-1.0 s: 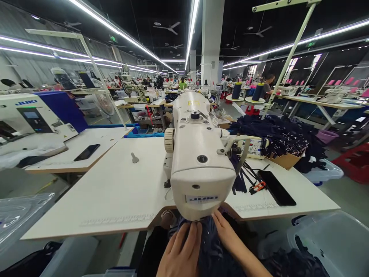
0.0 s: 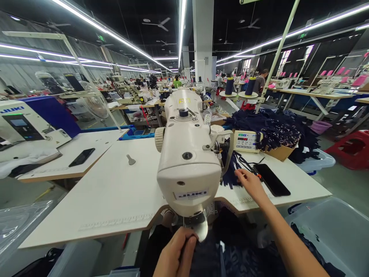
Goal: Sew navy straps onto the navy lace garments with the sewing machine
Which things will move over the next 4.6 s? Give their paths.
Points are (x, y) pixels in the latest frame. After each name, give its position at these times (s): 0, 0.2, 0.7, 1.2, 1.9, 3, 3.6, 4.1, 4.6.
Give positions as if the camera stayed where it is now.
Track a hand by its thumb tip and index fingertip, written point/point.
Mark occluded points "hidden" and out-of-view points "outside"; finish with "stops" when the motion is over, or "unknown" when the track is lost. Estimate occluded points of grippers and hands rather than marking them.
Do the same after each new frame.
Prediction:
navy lace garment: (223, 249) (225, 256) (222, 263) (210, 271) (210, 270) (215, 261) (217, 256) (215, 251) (215, 255)
navy strap: hidden (241, 175) (229, 192) (205, 218) (204, 219) hidden hidden hidden hidden
right hand: (234, 175)/(232, 178) (237, 169)/(240, 166) (227, 187)/(227, 190) (207, 211)/(215, 218) (205, 211)/(213, 217) (202, 201)/(198, 203) (200, 199)/(196, 194) (196, 202)/(197, 201) (196, 205)/(201, 208)

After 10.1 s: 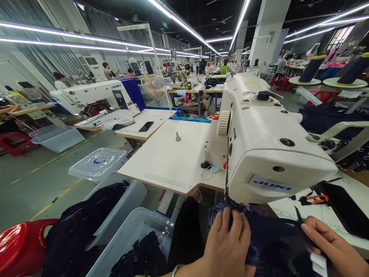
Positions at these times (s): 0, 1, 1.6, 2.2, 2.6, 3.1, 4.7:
navy lace garment: (271, 245) (253, 252) (251, 253) (252, 250) (251, 248) (251, 250) (254, 221)
left hand: (256, 253)/(242, 215) (232, 226)/(242, 217) (231, 224)/(239, 214) (230, 224)/(239, 214) (229, 224)/(237, 213) (231, 226)/(238, 213) (156, 223)/(152, 227)

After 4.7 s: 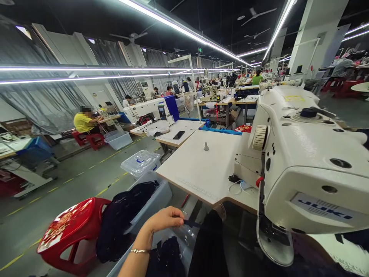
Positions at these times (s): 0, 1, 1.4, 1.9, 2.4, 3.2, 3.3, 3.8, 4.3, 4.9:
navy lace garment: (300, 258) outside outside outside outside outside outside outside outside outside
navy strap: (199, 226) (282, 249) (279, 249) (278, 246) (285, 260) (277, 270) (283, 272) (281, 273) (293, 271) (291, 269)
left hand: (185, 222)/(182, 226) (282, 249)/(273, 247) (273, 252)/(280, 259) (272, 256)/(280, 261) (281, 262)/(282, 262) (267, 266)/(273, 266) (260, 256)/(262, 245) outside outside outside

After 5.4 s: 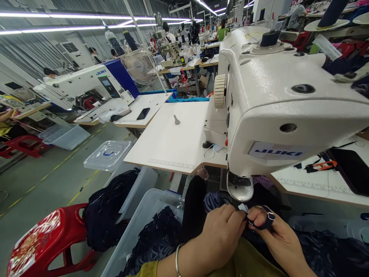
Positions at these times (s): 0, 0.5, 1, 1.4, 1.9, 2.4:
navy lace garment: (248, 235) (251, 235) (247, 225) (250, 222) (253, 217) (256, 214)
navy strap: (266, 218) (268, 218) (253, 184) (248, 181) hidden hidden
left hand: (243, 220)/(246, 219) (247, 222)/(247, 220) (240, 194)/(238, 188) (241, 209)/(248, 200) (247, 203)/(245, 187) (248, 199)/(245, 183)
right hand: (248, 223)/(254, 229) (252, 224)/(255, 231) (246, 189)/(246, 190) (246, 182)/(246, 174) (247, 168)/(241, 169) (248, 167)/(244, 173)

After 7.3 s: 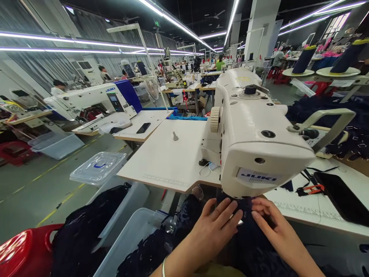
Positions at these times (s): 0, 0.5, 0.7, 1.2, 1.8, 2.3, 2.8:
left hand: (234, 228)/(241, 215) (235, 228)/(237, 210) (234, 226)/(236, 208) (234, 225)/(237, 208) (234, 224)/(237, 207) (233, 225)/(234, 207) (235, 223)/(233, 207)
right hand: (254, 211)/(250, 203) (246, 205)/(241, 204) (244, 202)/(242, 208) (244, 201)/(243, 210) (245, 202)/(243, 210) (245, 202)/(239, 201) (248, 205)/(245, 204)

